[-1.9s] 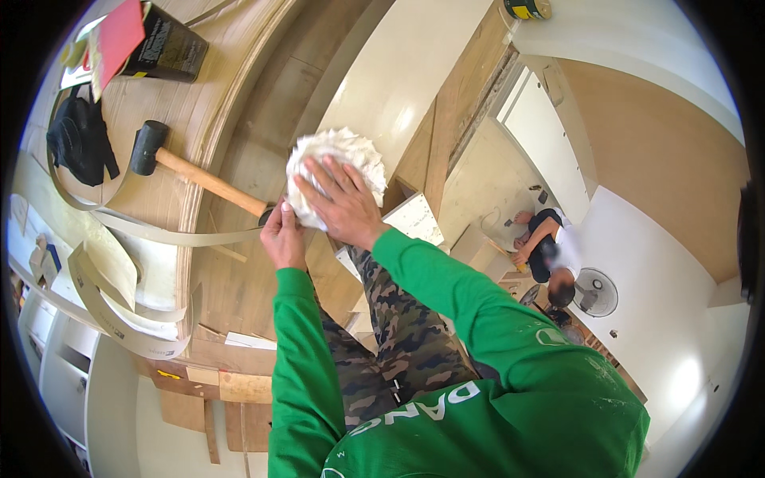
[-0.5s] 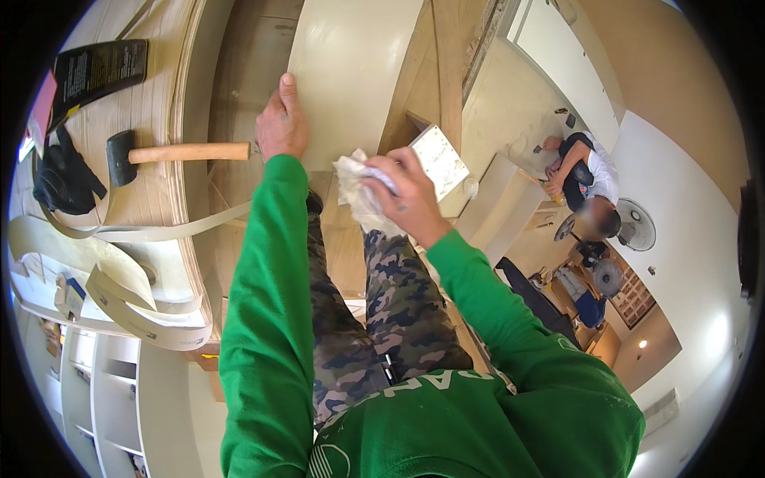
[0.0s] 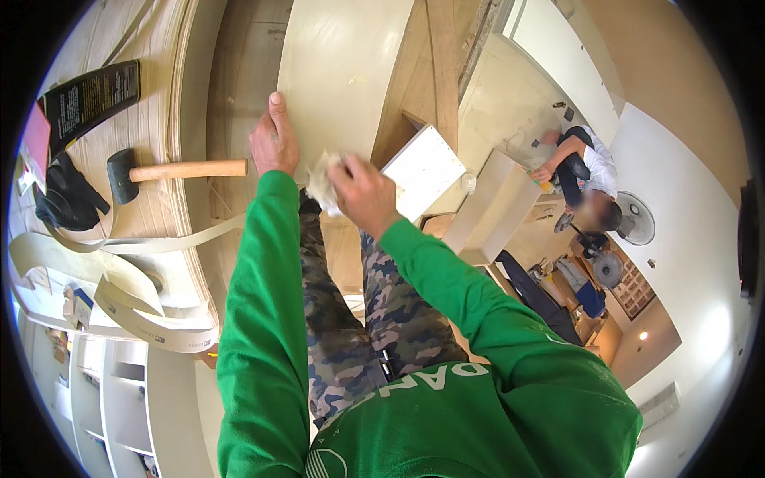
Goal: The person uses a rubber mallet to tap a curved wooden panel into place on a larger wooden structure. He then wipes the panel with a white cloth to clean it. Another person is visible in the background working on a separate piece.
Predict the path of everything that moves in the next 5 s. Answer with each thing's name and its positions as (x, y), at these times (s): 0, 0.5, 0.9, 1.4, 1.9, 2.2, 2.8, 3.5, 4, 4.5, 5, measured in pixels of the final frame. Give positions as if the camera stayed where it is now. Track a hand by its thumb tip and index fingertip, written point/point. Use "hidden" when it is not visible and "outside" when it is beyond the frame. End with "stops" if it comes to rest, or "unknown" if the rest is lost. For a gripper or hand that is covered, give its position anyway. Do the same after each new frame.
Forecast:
crumpled white cloth: (330, 183) (381, 94) (362, 101) (330, 121) outside (289, 133) (293, 122) (284, 144) (294, 141) (382, 33) (385, 63)
left hand: (276, 90)/(279, 111) (273, 91)/(279, 101) (291, 138)/(281, 129) (292, 171)/(280, 150) (293, 178)/(281, 156) (294, 177)/(281, 160) (296, 174)/(282, 152) (295, 169)/(286, 154) (297, 164)/(286, 142) (288, 171)/(282, 144) (267, 108)/(275, 129)
right hand: (338, 167)/(333, 162) (394, 67)/(387, 58) (381, 113)/(391, 85) (313, 126)/(323, 117) outside (269, 124)/(268, 107) (266, 109)/(263, 100) (257, 153)/(256, 148) (274, 128)/(266, 118) (355, 23)/(354, 2) (356, 59)/(356, 36)

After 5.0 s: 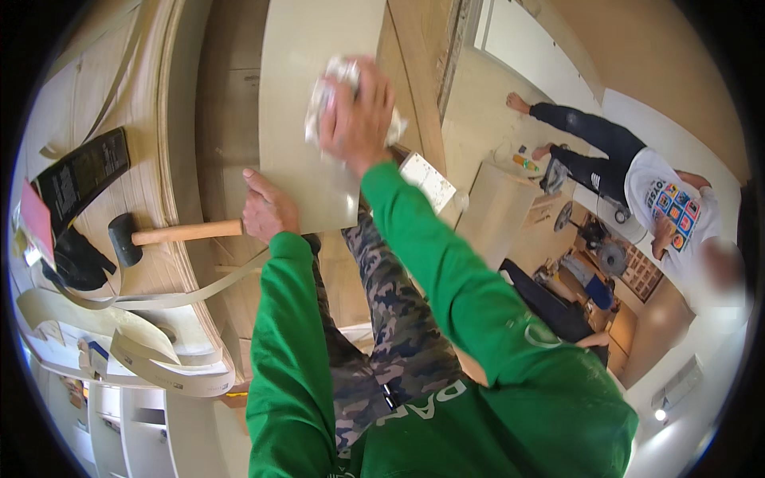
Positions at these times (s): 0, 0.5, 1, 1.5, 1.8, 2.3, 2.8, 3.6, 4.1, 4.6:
crumpled white cloth: (351, 108) outside outside (299, 16) outside (282, 88) outside (310, 137) (351, 9) (317, 149)
left hand: (249, 166)/(261, 182) (248, 189)/(264, 207) (248, 188)/(265, 204) (252, 190)/(268, 207) (258, 195)/(277, 211) (260, 181)/(275, 194) (261, 189)/(278, 200) (248, 178)/(261, 193) (242, 172)/(254, 187) (243, 177)/(254, 189)
right hand: (324, 108)/(320, 86) outside (311, 5)/outside (267, 25)/(265, 7) unknown

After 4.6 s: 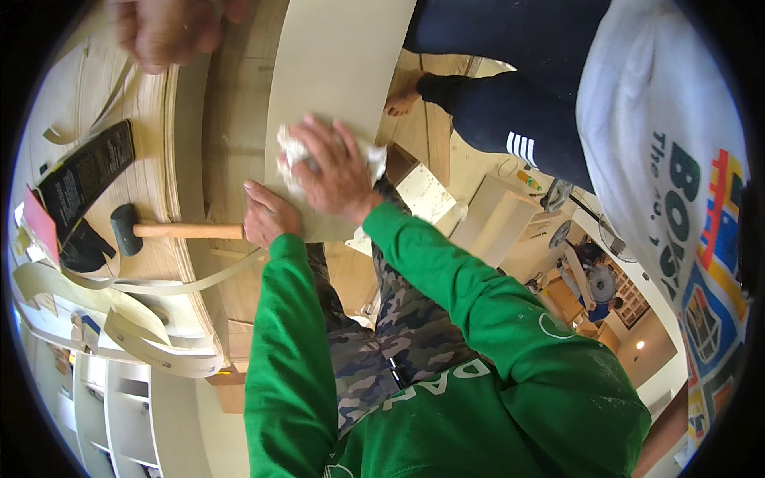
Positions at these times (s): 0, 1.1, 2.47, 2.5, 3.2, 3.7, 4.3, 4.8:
crumpled white cloth: (323, 161) (359, 186) (368, 181) (369, 181) (372, 187) (362, 159) (329, 61) outside
left hand: (248, 180)/(257, 188) (246, 168)/(256, 170) (254, 164)/(263, 163) (253, 164)/(263, 164) (255, 166)/(256, 169) (253, 180)/(256, 184) (255, 196)/(260, 202) (255, 205)/(267, 213)
right hand: (299, 161)/(300, 155) (342, 155)/(345, 145) (349, 146)/(347, 143) (349, 146)/(348, 143) (343, 160)/(341, 155) (340, 144)/(331, 131) (303, 67)/(293, 27) outside

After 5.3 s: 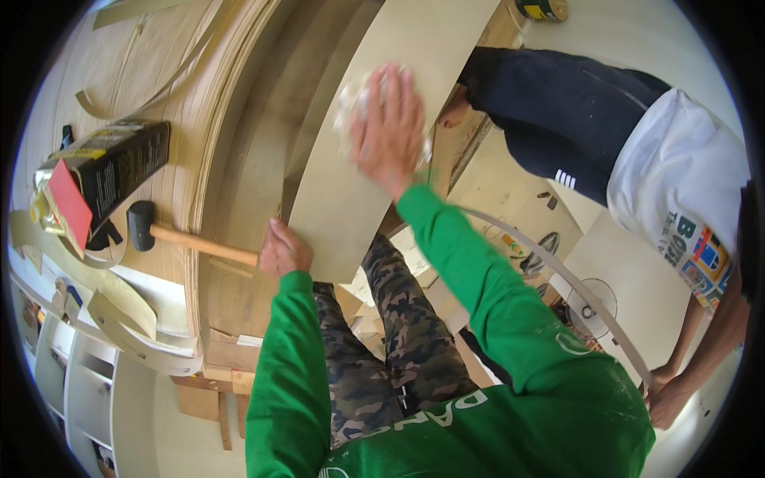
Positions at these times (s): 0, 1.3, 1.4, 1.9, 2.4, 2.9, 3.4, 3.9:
crumpled white cloth: (379, 119) (386, 204) (372, 244) (371, 244) (374, 207) (374, 210) stops
left hand: (275, 218)/(277, 223) (270, 198)/(262, 194) (270, 197)/(262, 190) (274, 193)/(268, 185) (289, 254)/(276, 240) (283, 254)/(278, 248) (281, 259)/(279, 249) (285, 257)/(287, 250)
right hand: (352, 118)/(374, 73) (372, 198)/(370, 189) (363, 223)/(361, 215) (359, 222)/(358, 216) (370, 182)/(370, 176) (371, 184)/(369, 179) (372, 185)/(371, 180) (375, 189)/(374, 182)

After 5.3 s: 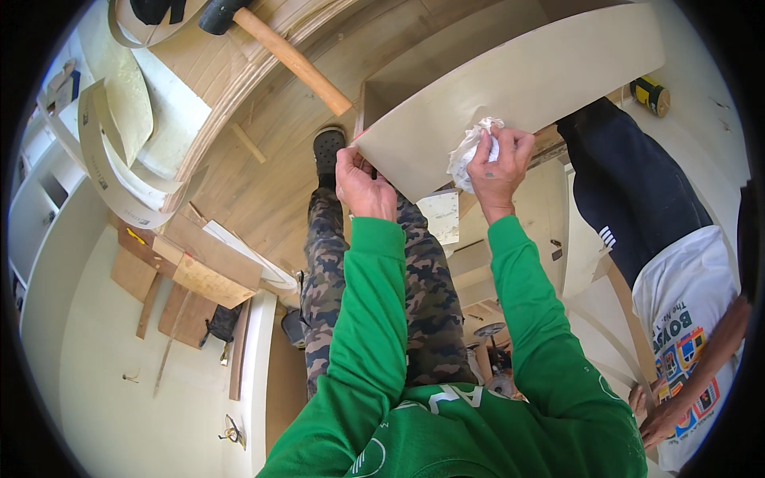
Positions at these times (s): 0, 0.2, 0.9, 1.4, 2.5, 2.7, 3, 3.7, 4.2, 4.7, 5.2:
crumpled white cloth: (477, 154) (477, 154) (476, 154) (476, 153) (474, 154) (473, 154) (474, 154) (470, 117) (501, 84) (512, 94) (472, 79)
left hand: (352, 145)/(356, 142) (353, 146)/(356, 142) (351, 144)/(360, 134) (353, 145)/(358, 137) (352, 142)/(357, 137) (354, 144)/(358, 138) (364, 149)/(356, 142) (367, 140)/(354, 129) (368, 140)/(356, 127) (377, 139)/(363, 126) (371, 128)/(358, 115)
right hand: (484, 135)/(489, 128) (484, 135)/(490, 128) (486, 132)/(493, 130) (485, 133)/(492, 129) (484, 134)/(491, 130) (484, 135)/(491, 131) (484, 135)/(492, 131) (471, 103)/(468, 88) (496, 73)/(495, 61) (517, 76)/(517, 66) (473, 63)/(472, 58)

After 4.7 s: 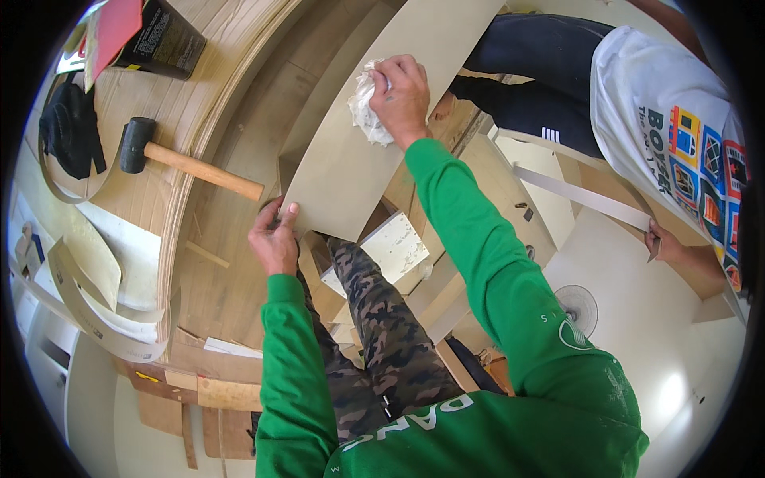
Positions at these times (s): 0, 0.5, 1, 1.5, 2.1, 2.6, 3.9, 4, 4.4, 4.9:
crumpled white cloth: (377, 104) (337, 113) (330, 157) (288, 193) (360, 292) (326, 315) (315, 316) stops
left hand: (294, 204)/(281, 198) (287, 197)/(273, 192) (289, 195)/(276, 189) (283, 199)/(270, 190) (280, 209)/(267, 177) (339, 210)/(339, 167) (387, 102)/(370, 73) stops
right hand: (373, 86)/(368, 79) (331, 100)/(328, 96) (325, 126)/(320, 122) (286, 181)/(282, 172) (353, 259)/(355, 256) (319, 282)/(319, 280) (315, 286)/(315, 286) stops

